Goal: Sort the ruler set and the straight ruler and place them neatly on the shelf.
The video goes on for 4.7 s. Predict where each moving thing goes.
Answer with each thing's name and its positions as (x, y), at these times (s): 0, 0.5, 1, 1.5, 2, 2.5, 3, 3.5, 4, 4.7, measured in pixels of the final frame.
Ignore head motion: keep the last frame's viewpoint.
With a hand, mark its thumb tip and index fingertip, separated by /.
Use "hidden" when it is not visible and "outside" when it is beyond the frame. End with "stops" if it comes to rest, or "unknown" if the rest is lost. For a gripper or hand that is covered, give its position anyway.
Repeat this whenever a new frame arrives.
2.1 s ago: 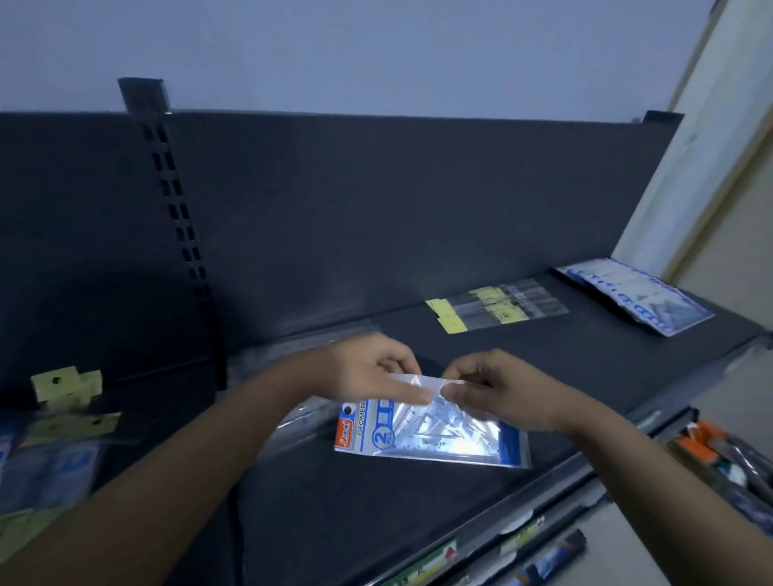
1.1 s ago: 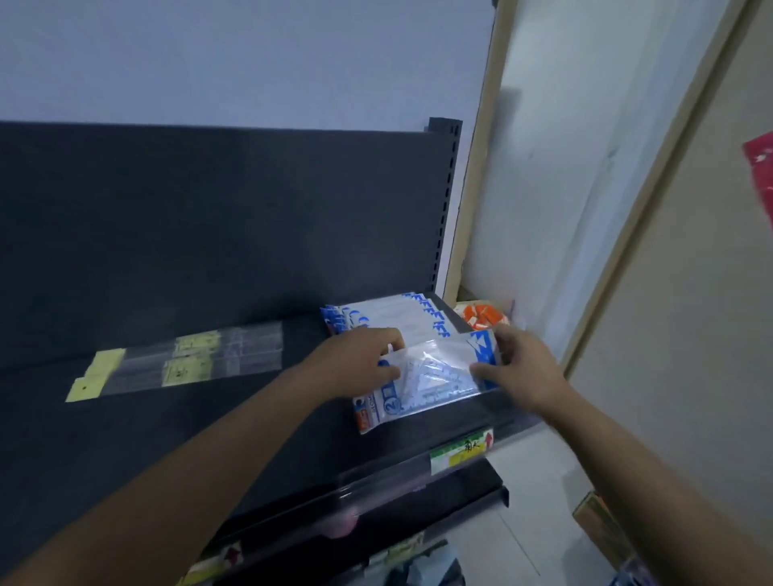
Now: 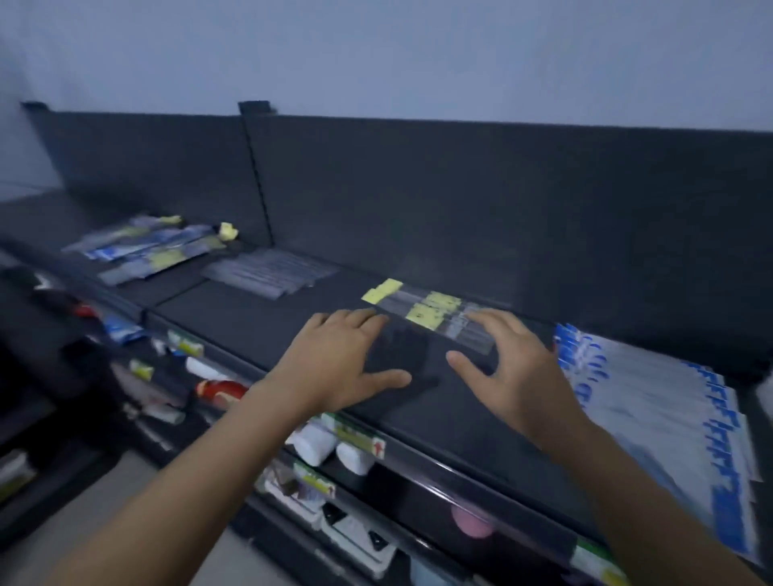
straight ruler in yellow-label sleeve: hidden hidden hidden hidden (127, 240) (120, 238) (109, 200) (94, 202) (85, 196) (85, 186)
straight ruler in clear sleeve: hidden hidden hidden hidden (85, 250) (85, 250) (85, 250) (87, 249) (71, 239) (76, 219)
left hand: (414, 370)/(394, 305) (110, 309)/(98, 259) (111, 256)/(110, 234) (124, 240)/(146, 231) (120, 238)/(137, 229) (123, 228)/(123, 223) (112, 198)/(112, 200) (96, 199)/(100, 201) (88, 194)/(90, 195) (86, 183)/(90, 185)
right hand: (451, 353)/(465, 312) (153, 294)/(185, 262) (132, 247)/(155, 236) (120, 230)/(132, 231) (124, 227)/(144, 234) (126, 235)/(124, 236) (103, 220)/(119, 216) (109, 227)/(104, 225) (71, 238)/(79, 230) (88, 209)/(98, 207)

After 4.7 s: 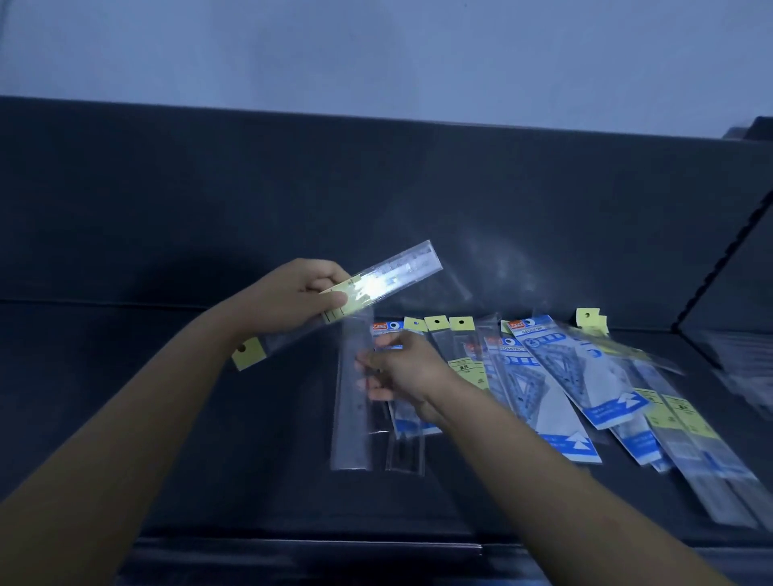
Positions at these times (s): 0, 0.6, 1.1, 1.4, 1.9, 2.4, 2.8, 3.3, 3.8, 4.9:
straight ruler in yellow-label sleeve: (338, 303) (528, 337) outside outside outside outside outside stops
straight ruler in clear sleeve: (353, 389) (645, 417) outside outside outside outside outside outside stops
left hand: (346, 296)/(355, 298) (539, 332)/(552, 328) outside outside outside outside outside outside outside/(769, 355) (553, 386)/(519, 347)
right hand: (358, 355)/(374, 344) (629, 382)/(628, 384) outside outside outside outside outside outside outside (583, 391)/(600, 371)

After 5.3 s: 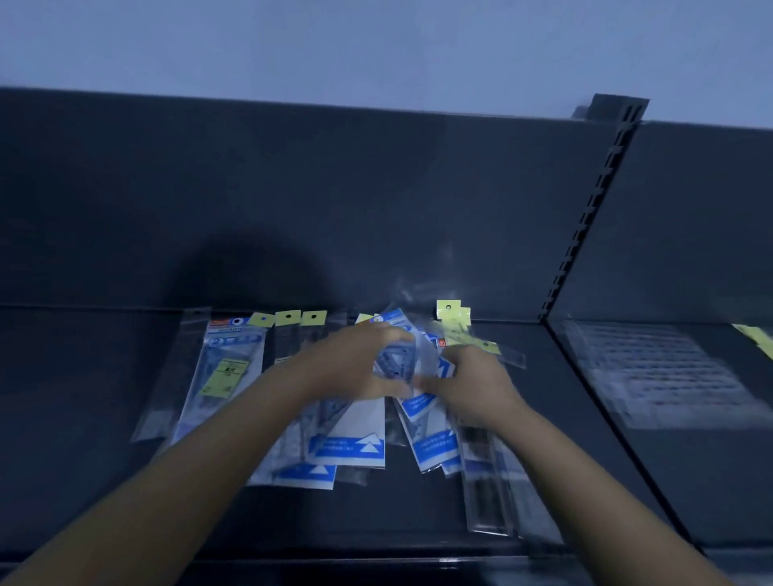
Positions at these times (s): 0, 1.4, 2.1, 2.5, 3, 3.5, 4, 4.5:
blue and white triangle ruler set pack: (408, 360) (566, 307) outside outside outside outside outside outside
straight ruler in yellow-label sleeve: hidden (668, 417) outside outside outside stops
left hand: (412, 389)/(418, 332) (574, 299)/(575, 299) outside outside outside outside outside outside
right hand: (412, 374)/(438, 382) (680, 413)/(660, 406) outside outside outside outside outside outside

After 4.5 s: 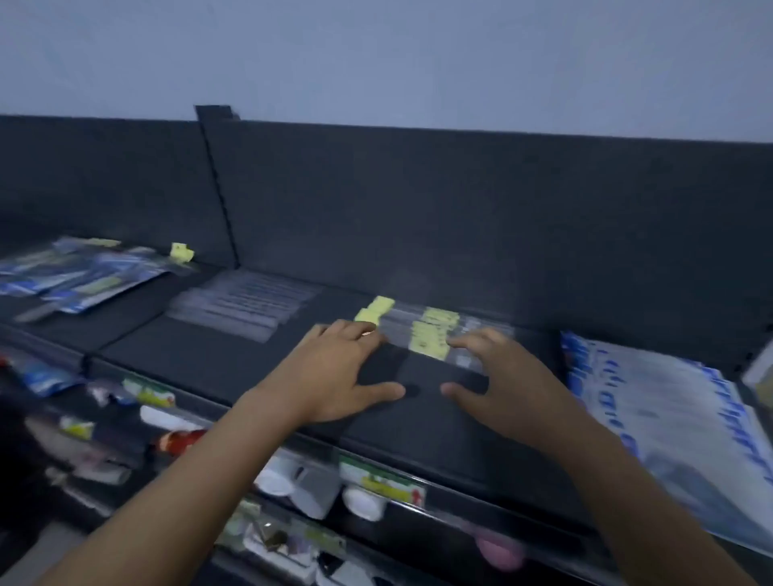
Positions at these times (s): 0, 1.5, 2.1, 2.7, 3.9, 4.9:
blue and white triangle ruler set pack: (81, 283) (81, 283) (89, 280) (46, 266) (42, 335) (389, 376)
straight ruler in yellow-label sleeve: hidden hidden (42, 264) (38, 263) (132, 284) (403, 340)
left hand: (407, 384)/(392, 326) (45, 277)/(84, 264) (49, 271)/(100, 256) (35, 262)/(41, 252) (126, 285)/(141, 277) (413, 346)/(411, 330)
right hand: (435, 380)/(439, 333) (69, 271)/(109, 265) (85, 263)/(124, 263) (50, 262)/(77, 256) (84, 332)/(73, 332) (422, 374)/(412, 374)

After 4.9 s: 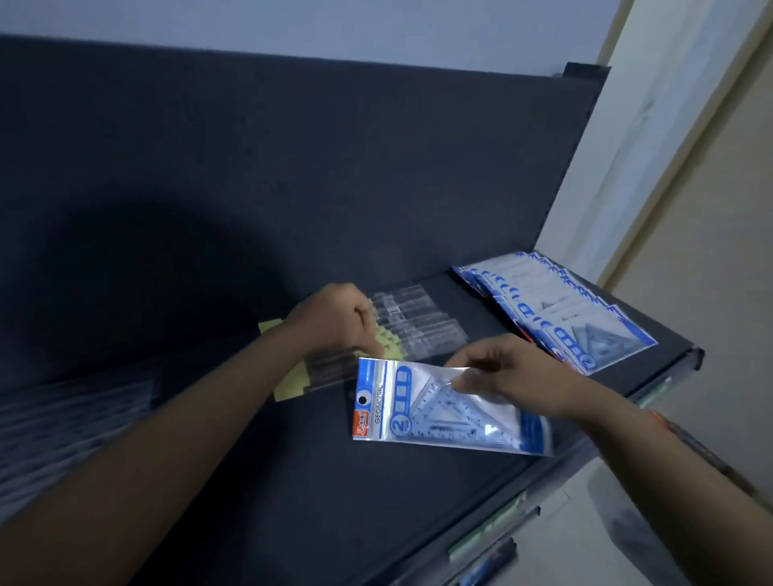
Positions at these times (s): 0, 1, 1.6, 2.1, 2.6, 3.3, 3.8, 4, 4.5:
blue and white triangle ruler set pack: (451, 408) (609, 352) (601, 349) stops
straight ruler in yellow-label sleeve: (368, 356) (392, 355) (392, 355) (392, 355) hidden hidden hidden hidden hidden
left hand: (386, 356)/(368, 340) (587, 358)/(566, 334) (562, 348)/(494, 311) outside unknown
right hand: (454, 381)/(446, 388) (595, 338)/(593, 325) (576, 337)/(537, 292) outside/(110, 524) unknown

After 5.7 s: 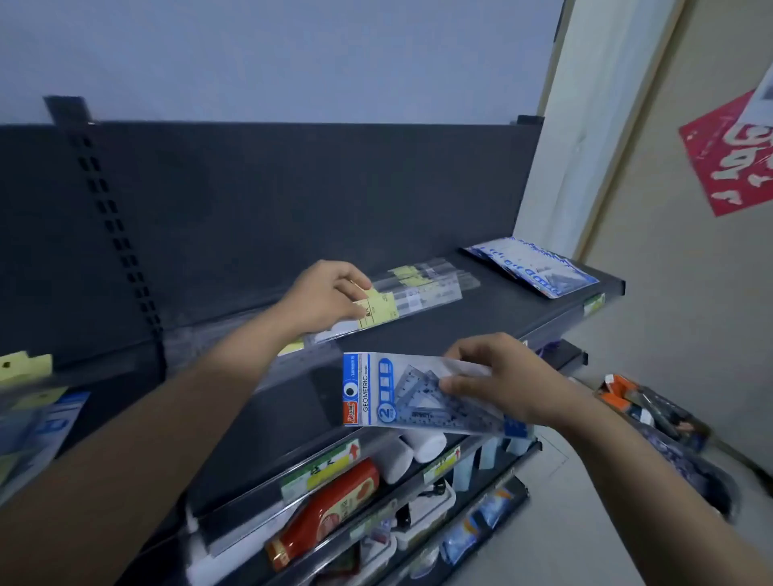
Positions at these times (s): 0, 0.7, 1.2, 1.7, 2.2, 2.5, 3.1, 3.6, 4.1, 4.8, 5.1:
blue and white triangle ruler set pack: (432, 394) (477, 289) (548, 265) (569, 276) (573, 268) (573, 268) hidden hidden hidden hidden hidden
straight ruler in yellow-label sleeve: (372, 312) (423, 288) (443, 285) (443, 285) (443, 285) (443, 285) hidden hidden hidden hidden hidden
left hand: (362, 318)/(368, 294) (434, 284)/(430, 275) (545, 262)/(538, 264) (559, 282)/(545, 272) (545, 264)/(514, 254) (493, 294)/(445, 280) (122, 546)/(31, 548) outside outside outside outside
right hand: (437, 378)/(444, 381) (477, 286)/(478, 285) (550, 259)/(551, 257) (562, 271)/(564, 273) (547, 256)/(530, 243) (501, 291)/(475, 274) (189, 473)/(149, 432) outside outside outside outside

